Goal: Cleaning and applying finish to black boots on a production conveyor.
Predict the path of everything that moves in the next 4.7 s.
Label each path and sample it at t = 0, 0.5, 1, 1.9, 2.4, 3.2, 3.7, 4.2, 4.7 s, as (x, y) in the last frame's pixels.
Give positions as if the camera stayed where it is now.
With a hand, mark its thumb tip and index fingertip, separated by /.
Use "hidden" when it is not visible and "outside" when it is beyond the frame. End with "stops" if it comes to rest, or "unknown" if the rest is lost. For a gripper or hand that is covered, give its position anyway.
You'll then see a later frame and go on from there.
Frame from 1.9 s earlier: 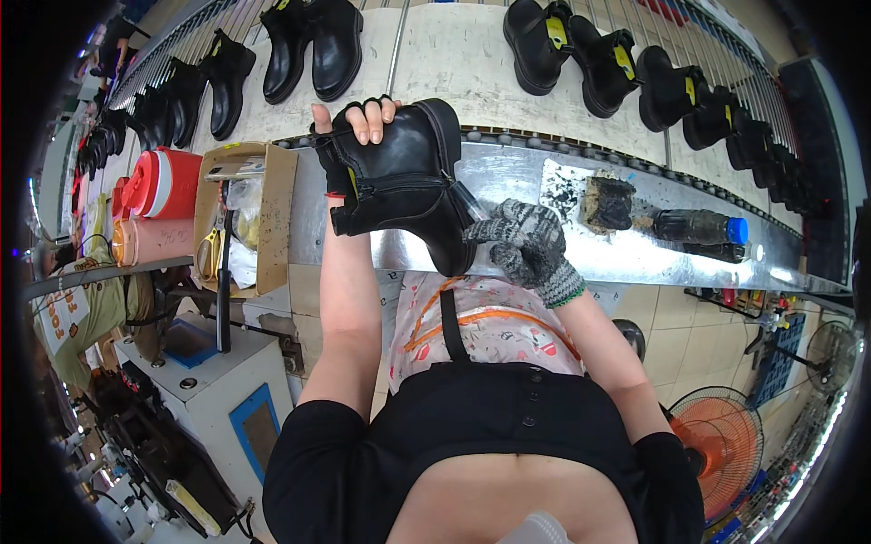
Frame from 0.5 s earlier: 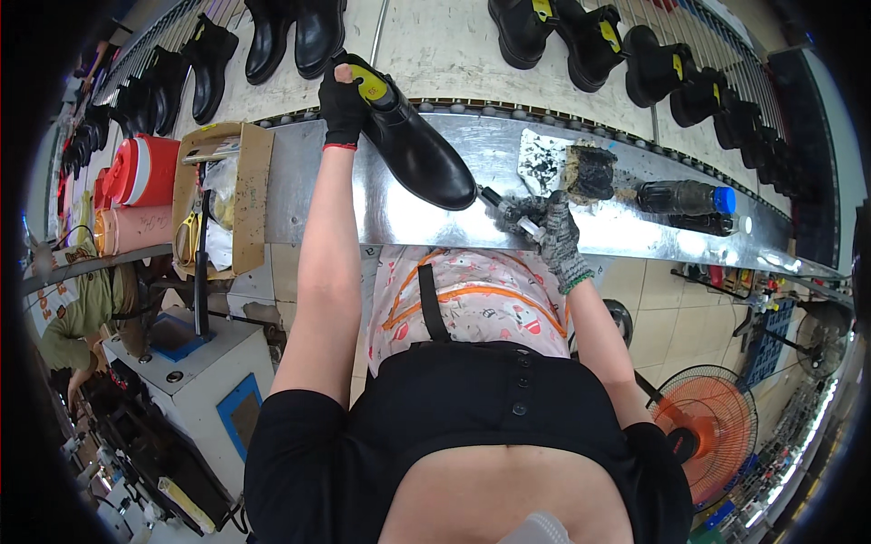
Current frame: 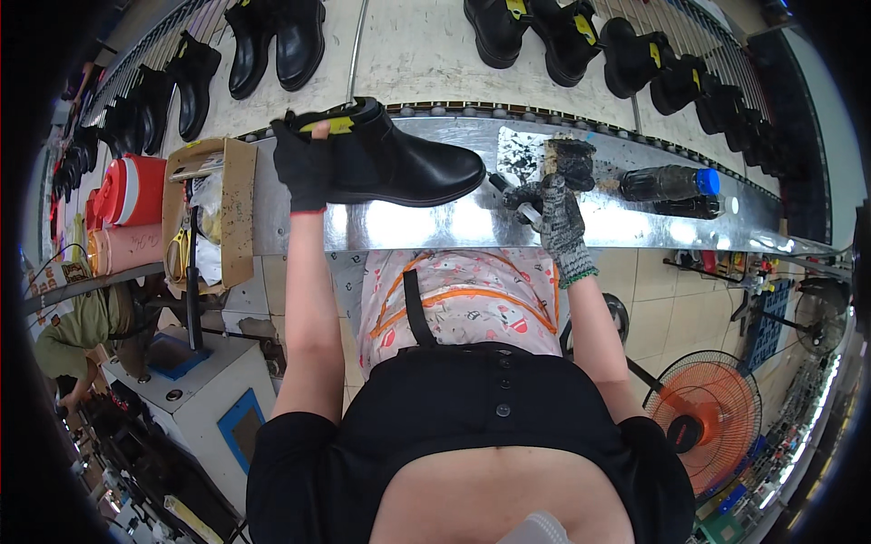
black ankle boot with yellow lining: (388, 160) (404, 191) (431, 203) (446, 199) (452, 188) (416, 91) (432, 25) (448, 28) (448, 28)
syringe applicator with black finish: (512, 196) (508, 189) (500, 202) (522, 245) (539, 257) (562, 224) (560, 215) (527, 229) (495, 168)
left hand: (327, 118)/(287, 114) (372, 201)/(317, 200) (411, 253)/(383, 216) (440, 250)/(439, 228) (428, 221)/(447, 224) (390, 101)/(404, 98) (441, 20)/(401, 3) (427, 128)/(403, 100) (445, 137)/(427, 113)
right hand: (541, 179)/(511, 198) (528, 188)/(519, 190) (522, 202)/(504, 212) (545, 267)/(532, 271) (561, 304)/(543, 295) (543, 237)/(563, 218) (543, 222)/(554, 214) (511, 242)/(515, 232) (480, 188)/(489, 176)

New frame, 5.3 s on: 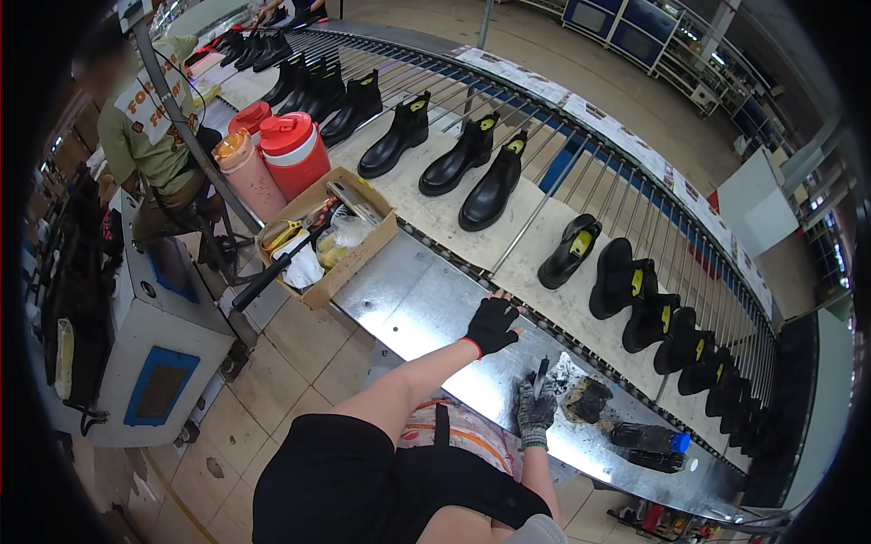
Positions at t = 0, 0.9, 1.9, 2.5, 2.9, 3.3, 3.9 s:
syringe applicator with black finish: (540, 377) (537, 377) (532, 375) (528, 373) (525, 369) (517, 349) (497, 343)
left hand: (519, 332)/(520, 309) (516, 331)/(516, 307) (512, 329)/(514, 304) (502, 324)/(505, 302) (502, 326)/(502, 307) (493, 308)/(492, 287) (498, 183)/(489, 172)
right hand: (524, 384)/(540, 368) (519, 384)/(542, 363) (516, 380)/(523, 375) (514, 381)/(531, 359) (510, 376)/(531, 354) (503, 356)/(519, 334) (492, 355)/(501, 347)

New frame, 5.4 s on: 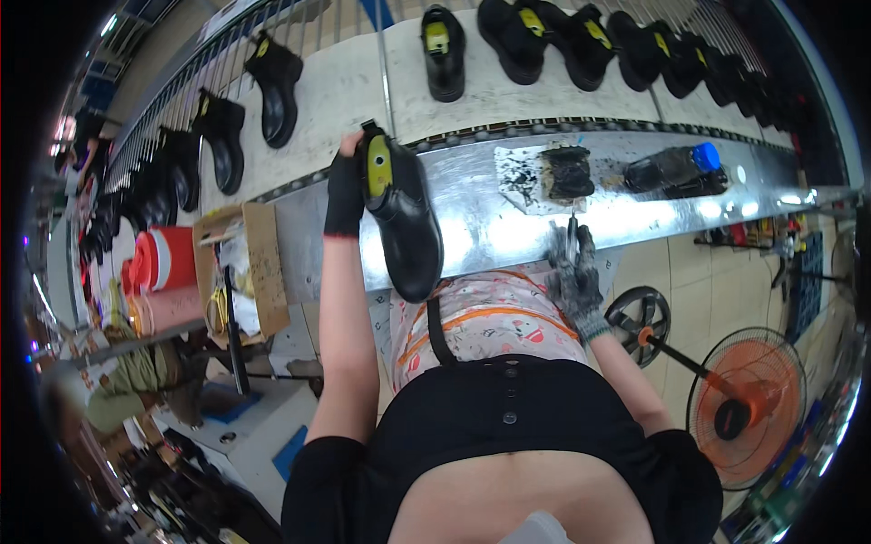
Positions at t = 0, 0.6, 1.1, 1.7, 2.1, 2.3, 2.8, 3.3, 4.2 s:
black ankle boot with yellow lining: (400, 211) (389, 207) (386, 246) (384, 249) (384, 250) (375, 238) (357, 212) (361, 198) (368, 191)
syringe applicator with black finish: (572, 237) (574, 226) (538, 195) (500, 206) (498, 205) (483, 199) (440, 198) (445, 214) (468, 231)
left hand: (351, 137)/(374, 129) (282, 194)/(368, 184) (299, 283)/(393, 245) (300, 286)/(393, 248) (296, 283)/(391, 247) (277, 259)/(372, 232) (246, 208)/(322, 194) (248, 175)/(311, 166) (254, 157)/(308, 148)
right hand: (560, 252)/(585, 224) (572, 241)/(577, 225) (558, 250)/(551, 228) (525, 308)/(511, 238) (523, 289)/(508, 237) (510, 280)/(491, 233) (473, 246)/(448, 230) (474, 240)/(463, 239) (487, 236)/(480, 245)

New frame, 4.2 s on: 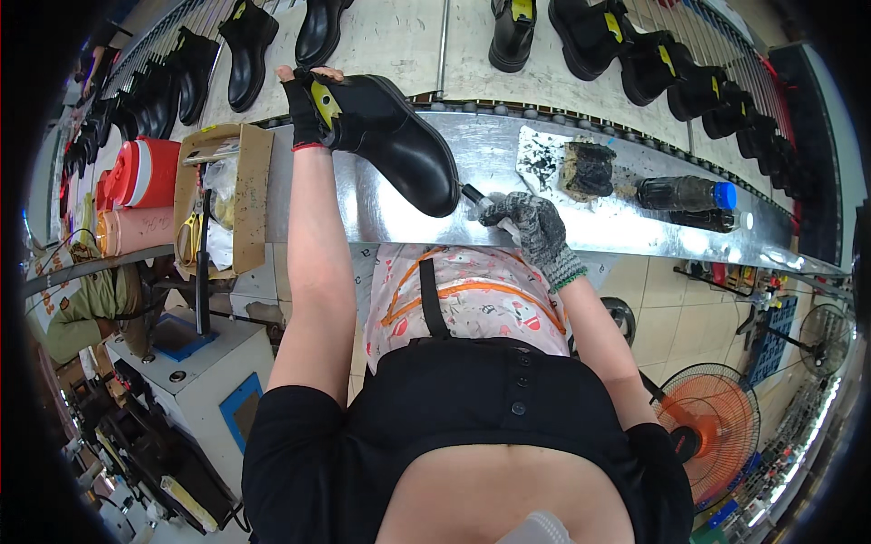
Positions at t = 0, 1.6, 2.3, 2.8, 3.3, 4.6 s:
black ankle boot with yellow lining: (384, 136) (419, 168) (446, 191) (445, 195) (455, 195) (421, 183)
syringe applicator with black finish: (480, 201) (532, 174) (516, 181) (501, 208) (527, 234) (591, 204)
left hand: (268, 73)/(329, 77) (384, 155)/(330, 146) (418, 236)/(379, 202) (420, 260)/(408, 220) (442, 260)/(428, 226) (378, 221)/(380, 198)
right hand: (501, 211)/(487, 219) (547, 182)/(549, 175) (537, 186)/(517, 194) (530, 206)/(505, 217) (556, 218)/(531, 236) (581, 226)/(598, 201)

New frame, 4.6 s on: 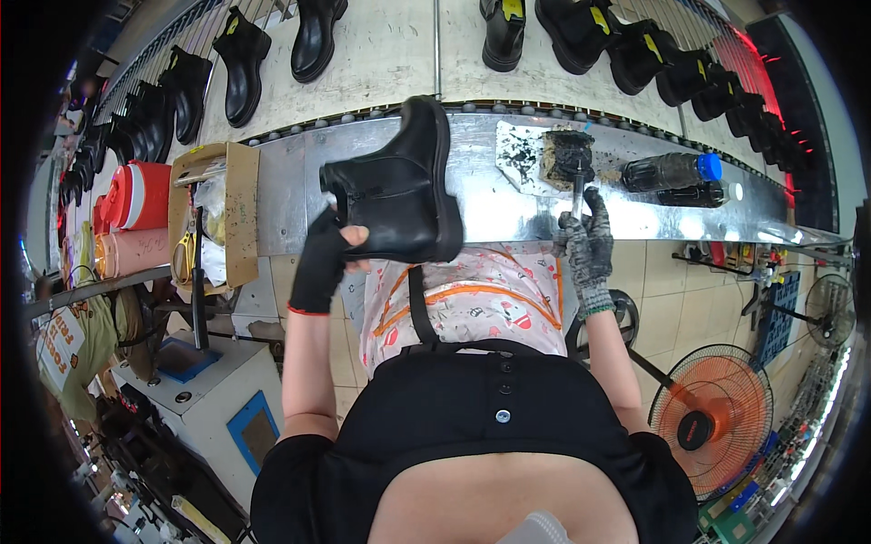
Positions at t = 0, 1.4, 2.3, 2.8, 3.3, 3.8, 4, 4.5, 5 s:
black ankle boot with yellow lining: (401, 188) (383, 175) (377, 151) (376, 151) (371, 144) (367, 141) (366, 140) (366, 130) (329, 110)
syringe applicator with black finish: (577, 194) (497, 127) (454, 66) (452, 67) (454, 56) (434, 50) (433, 47) (423, 33) (576, 200)
left hand: (361, 229)/(363, 206) (285, 214)/(289, 204) (411, 165)/(385, 117) (436, 196)/(420, 152) (428, 213)/(405, 162) (409, 179)/(394, 118) (424, 195)/(428, 138) (366, 192)/(328, 132) (327, 126)/(321, 119)
right hand: (568, 218)/(584, 191) (435, 205)/(472, 156) (401, 169)/(421, 115) (410, 159)/(433, 118) (402, 156)/(436, 105) (383, 159)/(423, 100) (386, 157)/(421, 99) (384, 135)/(412, 79) (550, 210)/(571, 194)

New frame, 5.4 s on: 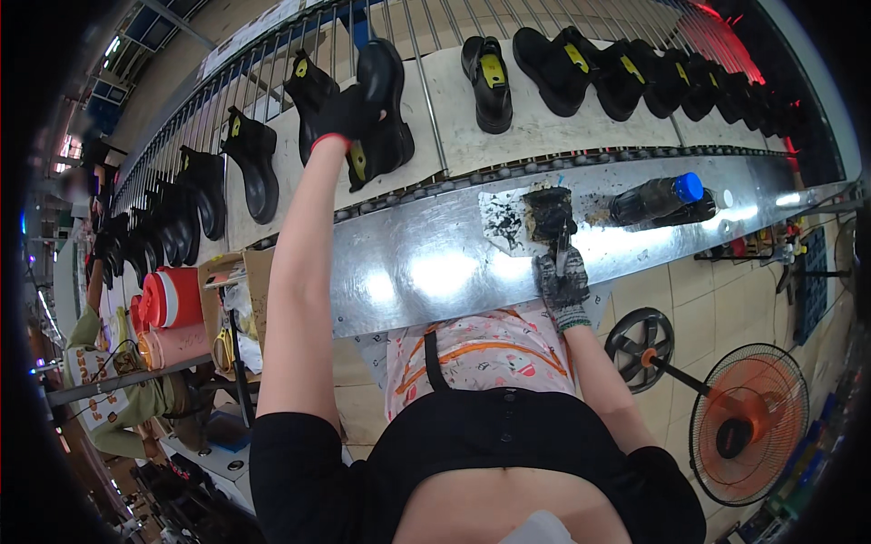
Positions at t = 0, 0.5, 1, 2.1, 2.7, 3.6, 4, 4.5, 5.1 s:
black ankle boot with yellow lining: (377, 116) (381, 111) (388, 145) stops
syringe applicator with black finish: (562, 249) (561, 249) (561, 246) (569, 268) (585, 256) stops
left hand: (373, 111)/(359, 92) (387, 97)/(366, 73) (411, 225)/(388, 198) (410, 224)/(388, 200) unknown
right hand: (540, 259)/(554, 248) (542, 257)/(555, 250) (542, 254)/(557, 242) (547, 279)/(559, 261) (584, 275)/(594, 247) (583, 273)/(592, 245) (586, 270)/(594, 242) (588, 269)/(595, 241) (589, 268)/(589, 248)

